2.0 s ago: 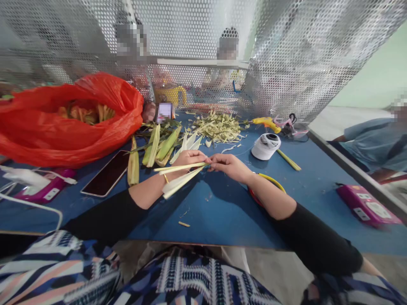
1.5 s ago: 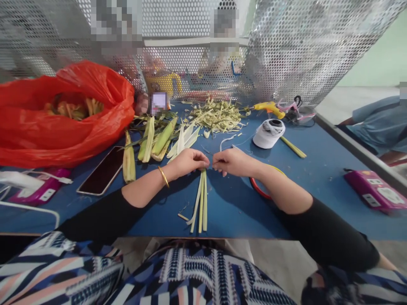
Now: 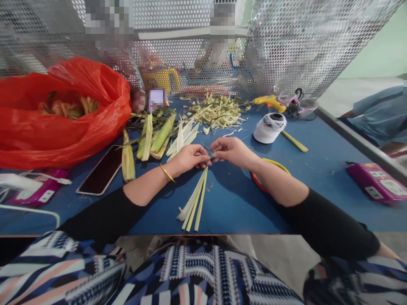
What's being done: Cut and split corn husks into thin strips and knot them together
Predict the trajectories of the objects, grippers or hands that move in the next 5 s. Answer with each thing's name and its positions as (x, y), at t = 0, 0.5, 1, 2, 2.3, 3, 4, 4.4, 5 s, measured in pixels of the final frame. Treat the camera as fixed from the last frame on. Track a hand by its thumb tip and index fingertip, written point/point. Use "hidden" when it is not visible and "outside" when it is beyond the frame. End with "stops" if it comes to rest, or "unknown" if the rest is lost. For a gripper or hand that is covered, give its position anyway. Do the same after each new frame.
bundle of thin corn husk strips: (198, 196) (200, 193) (202, 192) (199, 188) (201, 188) (202, 184) (201, 183) (197, 187) (197, 185)
left hand: (211, 159)/(207, 159) (214, 161)/(206, 157) (211, 161)/(206, 154) (207, 154)/(208, 152) (204, 154)/(206, 152) (201, 155)/(204, 155) (201, 150)/(199, 156) (206, 148)/(204, 154) (208, 148)/(202, 153)
right hand: (212, 156)/(211, 152) (212, 165)/(213, 167) (216, 157)/(207, 150) (209, 156)/(207, 152) (216, 158)/(212, 151) (221, 160)/(215, 164) (210, 156)/(213, 158) (208, 153)/(213, 155) (206, 154)/(212, 155)

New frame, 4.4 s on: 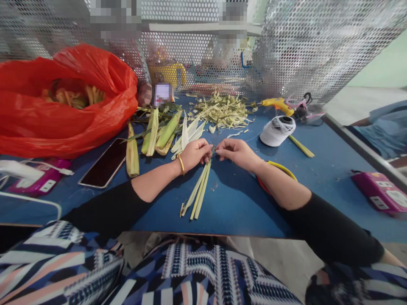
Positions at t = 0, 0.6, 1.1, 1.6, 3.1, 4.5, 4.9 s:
left hand: (213, 147)/(210, 153) (215, 147)/(208, 152) (213, 150)/(209, 155) (217, 159)/(213, 154) (215, 157)/(213, 155) (212, 150)/(213, 152) (212, 149)/(212, 152)
right hand: (215, 152)/(219, 154) (213, 153)/(218, 155) (218, 157)/(220, 159) (212, 152)/(219, 155) (218, 152)/(215, 146) (217, 154)/(214, 154) (219, 152)/(217, 153)

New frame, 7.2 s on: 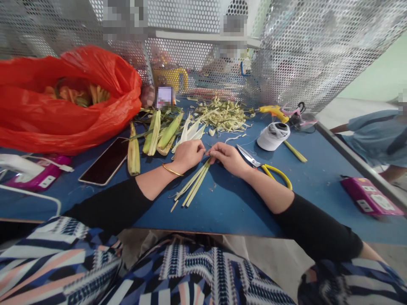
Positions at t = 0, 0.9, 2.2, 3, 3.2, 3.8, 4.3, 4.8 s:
bundle of thin corn husk strips: (196, 180) (196, 180) (190, 161) (197, 130) (195, 130) (190, 130) (192, 134) (195, 134)
red and yellow handled scissors: (263, 169) (263, 169) (263, 169) (259, 171) (266, 175) (242, 144) (240, 151) (240, 151)
left hand: (202, 149)/(203, 152) (210, 149)/(208, 151) (221, 144)/(210, 149) (221, 110)/(217, 112) (214, 106)/(210, 112) (203, 107)/(199, 114) (203, 115)/(204, 118) (203, 117)/(204, 120)
right hand: (209, 152)/(211, 156) (213, 150)/(215, 154) (212, 156)/(209, 163) (269, 180)/(261, 167) (260, 180)/(254, 163) (251, 125)/(225, 143) (244, 129)/(220, 149) (243, 128)/(218, 148)

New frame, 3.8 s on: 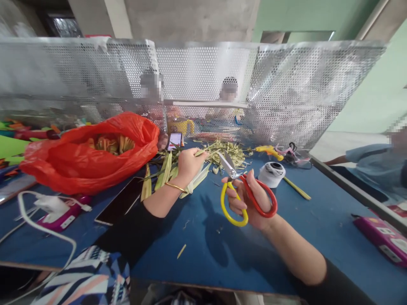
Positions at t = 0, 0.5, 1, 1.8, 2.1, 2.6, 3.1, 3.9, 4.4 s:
bundle of thin corn husk strips: (196, 171) (199, 174) (201, 174) (202, 194) (210, 205) (211, 189) (229, 197) (232, 163) (210, 168)
red and yellow handled scissors: (240, 186) (242, 192) (243, 192) (244, 198) (243, 209) stops
left hand: (207, 153)/(204, 158) (208, 158)/(208, 160) (208, 160)/(209, 162) (226, 169)/(214, 170) (236, 173)/(228, 179) (212, 168)/(216, 167) (214, 168)/(219, 169) (218, 189)/(229, 187) (214, 173)/(221, 178)
right hand: (246, 170)/(227, 184) (241, 172)/(223, 190) (240, 171)/(221, 189) (244, 196)/(246, 196) (220, 182)/(221, 188) (225, 169)/(226, 172) (217, 186)/(225, 191) (226, 174)/(227, 180) (220, 184)/(218, 190)

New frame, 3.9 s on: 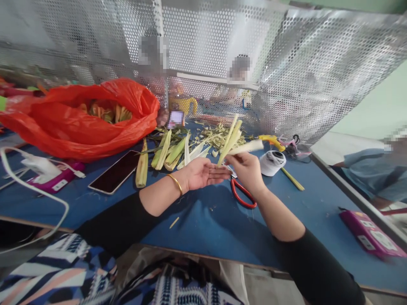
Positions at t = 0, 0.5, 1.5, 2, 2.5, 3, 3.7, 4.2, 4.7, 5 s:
bundle of thin corn husk strips: (234, 145) (210, 147) (215, 164) (218, 166) (216, 157) (213, 160) (204, 152) (204, 151) (211, 159) (222, 159)
left hand: (215, 170)/(228, 169) (214, 154)/(221, 159) (222, 163)/(228, 170) (227, 173)/(228, 180) (215, 155)/(220, 158) (224, 166)/(226, 171) (206, 148)/(213, 149) (209, 150)/(215, 148) (216, 158)/(221, 158) (221, 159)/(225, 160)
right hand: (227, 156)/(226, 162) (219, 165)/(216, 170) (221, 161)/(229, 168) (218, 161)/(220, 164) (226, 156)/(228, 158) (225, 154)/(226, 159) (218, 169)/(214, 171) (217, 169)/(214, 170) (214, 171)/(207, 174) (229, 154)/(231, 163)

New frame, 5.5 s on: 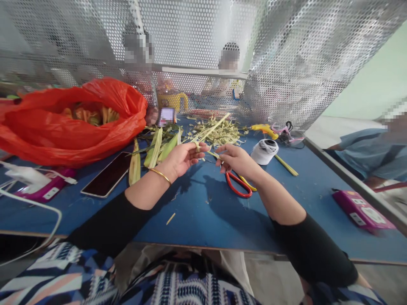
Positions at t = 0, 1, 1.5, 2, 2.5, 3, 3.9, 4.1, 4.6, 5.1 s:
bundle of thin corn husk strips: (203, 146) (220, 157) (220, 155) (218, 157) (212, 152) (210, 153) (212, 154) (215, 161) (225, 177) (224, 171)
left hand: (200, 147)/(204, 144) (218, 160)/(218, 159) (222, 158)/(221, 158) (224, 163)/(220, 159) (212, 154)/(208, 154) (212, 154)/(207, 154) (216, 155)/(211, 155) (219, 162)/(217, 163) (225, 181)/(226, 183) (231, 176)/(225, 179)
right hand: (218, 158)/(215, 154) (222, 148)/(223, 156) (222, 147)/(224, 155) (220, 148)/(224, 155) (219, 153)/(217, 154) (222, 156)/(232, 168) (217, 156)/(226, 169) (217, 154)/(224, 164) (218, 148)/(223, 155) (234, 138)/(236, 142)

